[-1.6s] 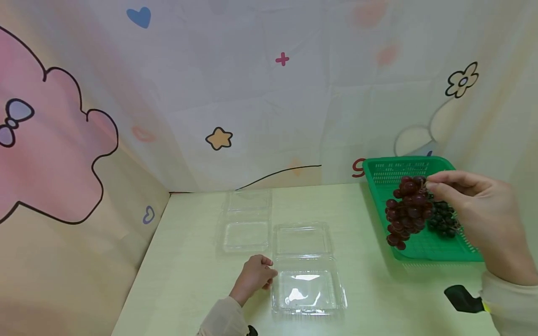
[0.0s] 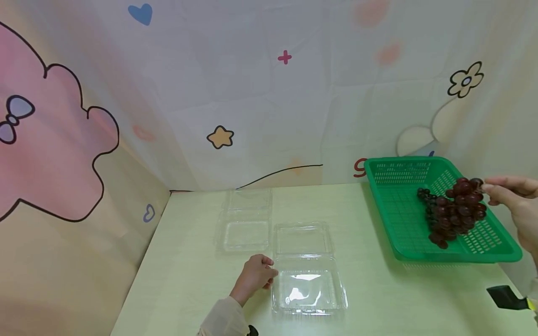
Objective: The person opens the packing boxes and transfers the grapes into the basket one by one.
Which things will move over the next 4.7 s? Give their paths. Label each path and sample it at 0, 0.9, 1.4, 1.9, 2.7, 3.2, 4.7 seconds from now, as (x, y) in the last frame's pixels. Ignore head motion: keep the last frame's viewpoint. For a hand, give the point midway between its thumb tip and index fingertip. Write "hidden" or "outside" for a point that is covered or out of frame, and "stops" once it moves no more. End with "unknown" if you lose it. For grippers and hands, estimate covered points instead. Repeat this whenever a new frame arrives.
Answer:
bunch of red grapes: (457, 211) (453, 213) (450, 211) (439, 204) (430, 194) (427, 186) (415, 169)
right hand: (470, 180) (467, 183) (462, 183) (448, 176) (436, 166) (433, 159) (420, 144)

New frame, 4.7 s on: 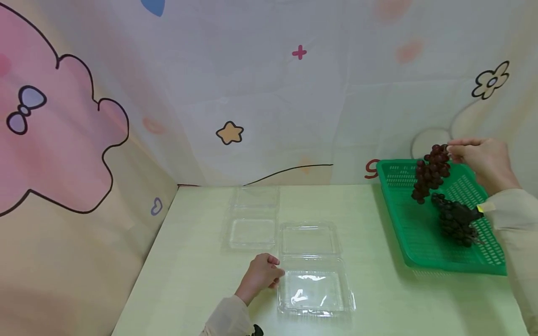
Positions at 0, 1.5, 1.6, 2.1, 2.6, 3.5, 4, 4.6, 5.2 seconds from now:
bunch of red grapes: (431, 172) (411, 167) (409, 166) (405, 173) (406, 183) (417, 202) (417, 210) (416, 216) (413, 219)
right hand: (438, 146) (413, 146) (412, 146) (411, 154) (410, 166) (421, 184) (421, 194) (423, 206) (420, 217)

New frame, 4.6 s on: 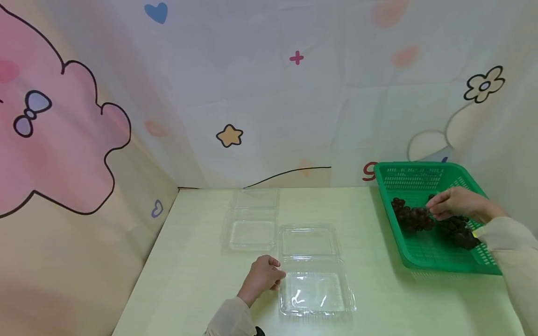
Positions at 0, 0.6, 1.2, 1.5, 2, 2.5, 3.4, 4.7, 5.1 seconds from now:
clear plastic clamshell box: (313, 270) (313, 270) (314, 268) (314, 269) (315, 268) (315, 268) (316, 266) (317, 257) (317, 254)
left hand: (284, 265) (284, 265) (284, 265) (285, 265) (286, 265) (287, 265) (289, 263) (291, 252) (292, 249)
right hand: (419, 207) (417, 218) (418, 228) (417, 232) (417, 237) (416, 238) (411, 238) (417, 242) (415, 243)

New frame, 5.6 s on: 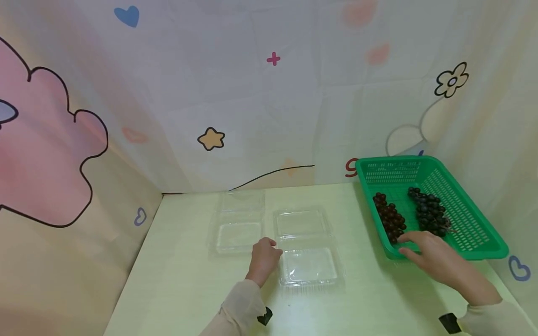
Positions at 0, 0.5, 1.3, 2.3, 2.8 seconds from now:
clear plastic clamshell box: (305, 247) (308, 240) (309, 231) (307, 222) (306, 221)
left hand: (281, 243) (284, 236) (284, 231) (284, 223) (286, 219)
right hand: (391, 242) (384, 250) (377, 254) (363, 255) (358, 253)

